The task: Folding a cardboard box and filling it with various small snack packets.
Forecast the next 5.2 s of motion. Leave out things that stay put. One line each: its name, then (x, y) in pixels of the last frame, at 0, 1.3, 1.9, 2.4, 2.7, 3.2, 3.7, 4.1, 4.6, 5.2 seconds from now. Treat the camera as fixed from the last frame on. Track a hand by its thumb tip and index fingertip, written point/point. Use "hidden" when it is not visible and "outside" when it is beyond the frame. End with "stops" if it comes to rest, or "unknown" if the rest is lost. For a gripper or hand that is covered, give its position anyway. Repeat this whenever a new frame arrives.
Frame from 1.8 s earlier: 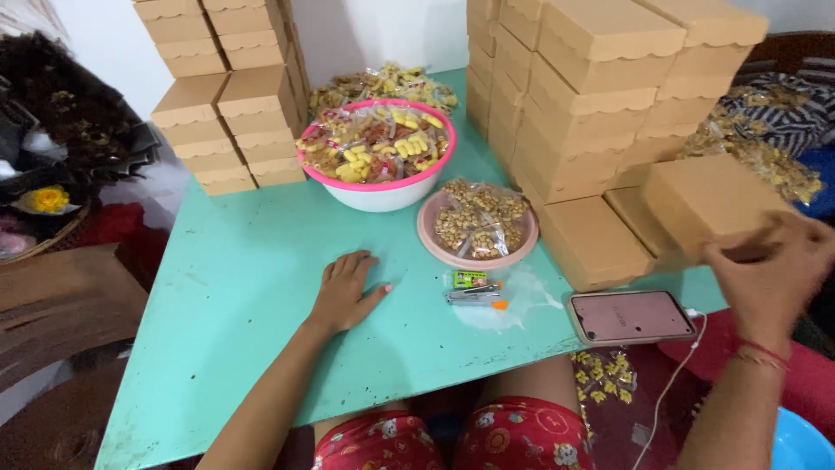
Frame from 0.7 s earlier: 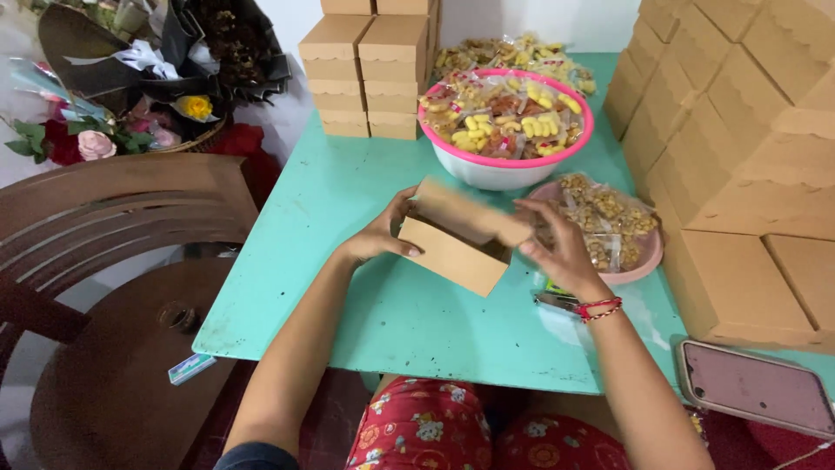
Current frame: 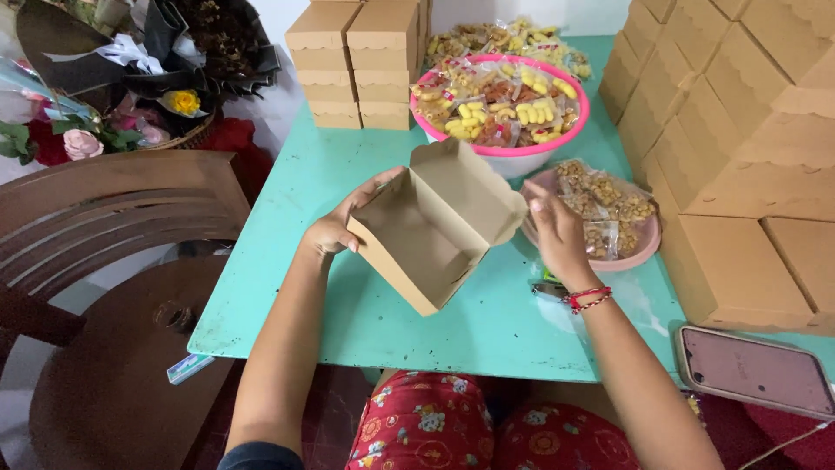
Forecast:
brown cardboard box with scalloped lid: (431, 228) (459, 234) (464, 228) (466, 227) (465, 230) (466, 229) (465, 229) (465, 229) (475, 227) (468, 234)
left hand: (358, 258)/(404, 169) (421, 294)/(413, 191) (441, 295)/(419, 195) (444, 299)/(416, 195) (444, 295)/(417, 195) (445, 295)/(420, 195) (445, 298)/(420, 196) (444, 298)/(419, 196) (434, 276)/(412, 189) (425, 287)/(409, 191)
right hand: (541, 203)/(525, 183) (516, 214)/(521, 188) (463, 257)/(466, 244) (454, 270)/(464, 273) (451, 279)/(462, 284) (450, 281)/(461, 286) (450, 282)/(461, 288) (450, 283)/(461, 287) (475, 255)/(483, 233) (530, 204)/(526, 206)

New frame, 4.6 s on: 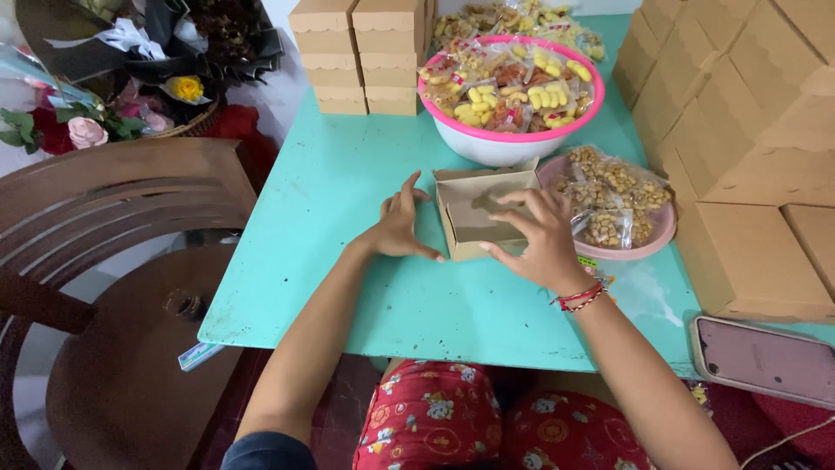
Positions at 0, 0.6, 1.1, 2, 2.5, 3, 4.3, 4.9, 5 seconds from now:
brown cardboard box with scalloped lid: (485, 213) (477, 221) (476, 224) (457, 237) (449, 224) (465, 198) (461, 225) stops
left hand: (443, 263)/(420, 174) (434, 275)/(418, 176) (432, 211)/(406, 170) (404, 201)/(390, 158) (393, 197)/(377, 135) (431, 197)/(416, 153) (418, 223)/(407, 228) (420, 214)/(416, 219) (422, 212)/(419, 217)
right hand: (486, 242)/(494, 220) (544, 189)/(539, 191) (540, 191)/(535, 183) (510, 215)/(504, 196) (505, 223)/(504, 201) (516, 203)/(525, 181) (518, 208)/(510, 188) (519, 212)/(498, 195) (519, 214)/(496, 196)

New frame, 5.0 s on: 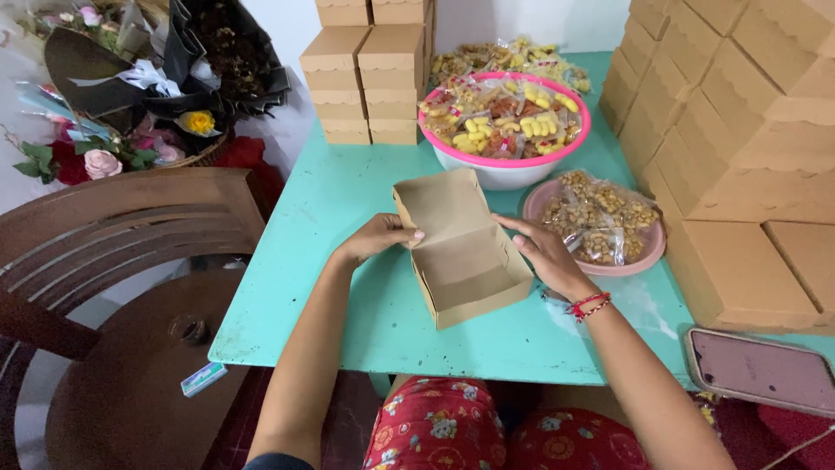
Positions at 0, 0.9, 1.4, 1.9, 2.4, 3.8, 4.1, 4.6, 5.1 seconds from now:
yellow snack packet with red label: (539, 125) (539, 125) (539, 125) (534, 128) (519, 171) (490, 228) stops
left hand: (423, 234)/(420, 239) (394, 193)/(395, 226) (405, 208)/(399, 232) (404, 204)/(395, 220) (436, 215)/(426, 190) (486, 233)/(480, 224) stops
right hand: (514, 233)/(492, 217) (542, 209)/(527, 199) (536, 181)/(534, 172) (531, 139)/(537, 116) (530, 167)/(518, 162) (495, 229)/(486, 224) stops

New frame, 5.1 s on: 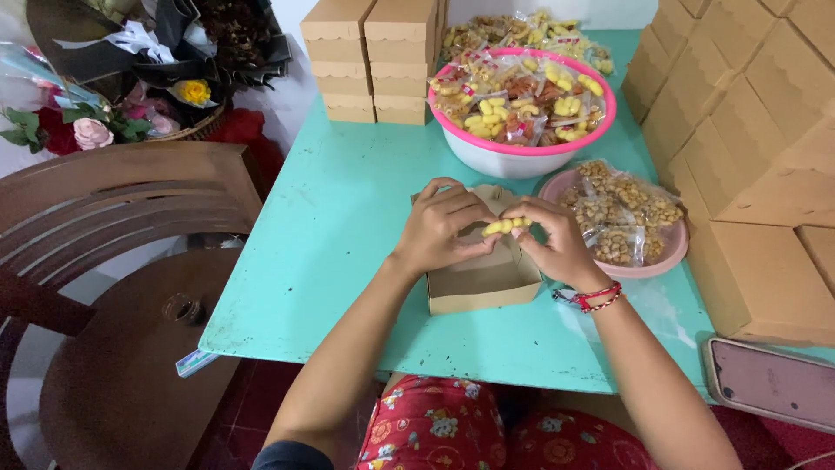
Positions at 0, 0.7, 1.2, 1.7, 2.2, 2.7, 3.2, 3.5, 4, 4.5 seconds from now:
yellow snack packet with red label: (506, 226) (505, 227) (506, 216) (503, 219) (505, 225) (504, 227) (504, 226) (498, 217) (495, 215) (453, 260)
left hand: (500, 230)/(493, 222) (500, 231)/(493, 221) (496, 222)/(485, 214) (503, 238)/(492, 222) (499, 238)/(490, 229) (503, 245)/(498, 227) (501, 248)/(496, 229) (495, 230)/(484, 220) (461, 187)/(475, 199) (376, 174)/(426, 168)
right hand: (511, 226)/(498, 219) (511, 225)/(495, 223) (514, 225)/(509, 187) (512, 218)/(515, 203) (520, 209)/(519, 212) (520, 210)/(517, 217) (520, 207)/(515, 216) (515, 215)/(524, 177) (491, 241)/(501, 187) (465, 274)/(451, 244)

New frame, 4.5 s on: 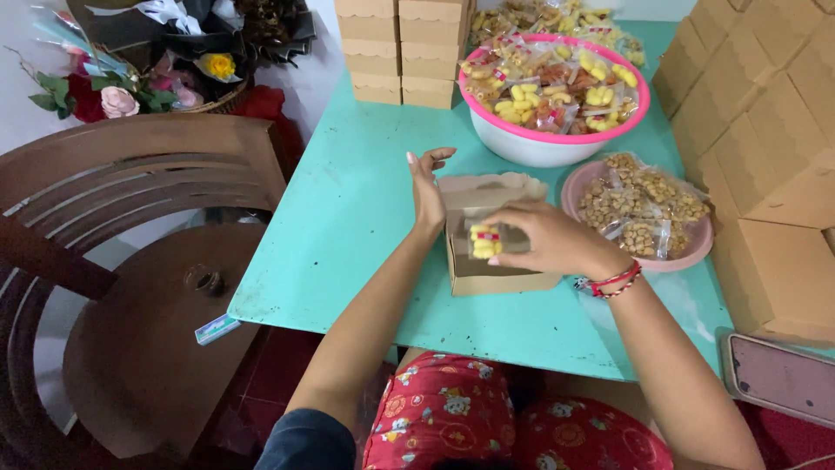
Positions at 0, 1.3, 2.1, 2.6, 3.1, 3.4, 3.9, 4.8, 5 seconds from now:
clear packet of peanuts: hidden hidden hidden hidden (659, 167) (583, 169) (534, 189) (537, 194) (530, 194)
left hand: (408, 154)/(456, 151) (428, 156)/(468, 162) (442, 161)/(464, 162) (451, 159)/(454, 150) (464, 161)/(466, 149) (503, 181)/(497, 158) (514, 185)/(513, 179) (533, 207)/(527, 183) (537, 216)/(526, 187)
right hand: (494, 256)/(480, 226) (484, 256)/(475, 235) (578, 169)/(580, 165) (643, 189)/(655, 176) (668, 165)/(669, 159) (601, 168)/(604, 162) (542, 206)/(549, 186) (548, 194)/(556, 183) (535, 203)/(538, 185)

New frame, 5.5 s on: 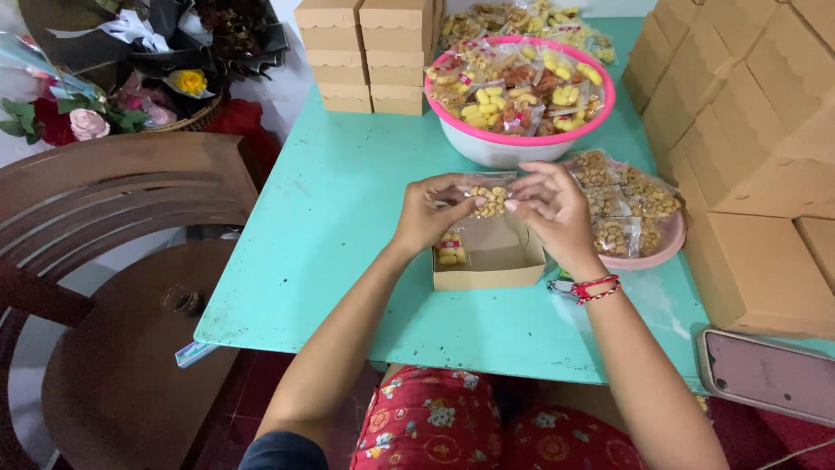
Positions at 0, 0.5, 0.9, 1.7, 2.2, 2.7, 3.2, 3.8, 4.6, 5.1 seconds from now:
left hand: (487, 203)/(485, 180) (496, 216)/(489, 189) (491, 213)/(483, 186) (485, 217)/(475, 190) (488, 220)/(479, 199) (490, 216)/(481, 192) (486, 216)/(481, 198) (491, 215)/(480, 197) (487, 210)/(474, 213) (416, 165)/(431, 151)
right hand: (507, 204)/(521, 165) (505, 210)/(510, 191) (497, 218)/(501, 220) (492, 226)/(496, 230) (494, 220)/(504, 208) (497, 212)/(504, 207) (493, 221)/(500, 210) (495, 216)/(504, 213) (483, 227)/(490, 173) (492, 234)/(493, 178)

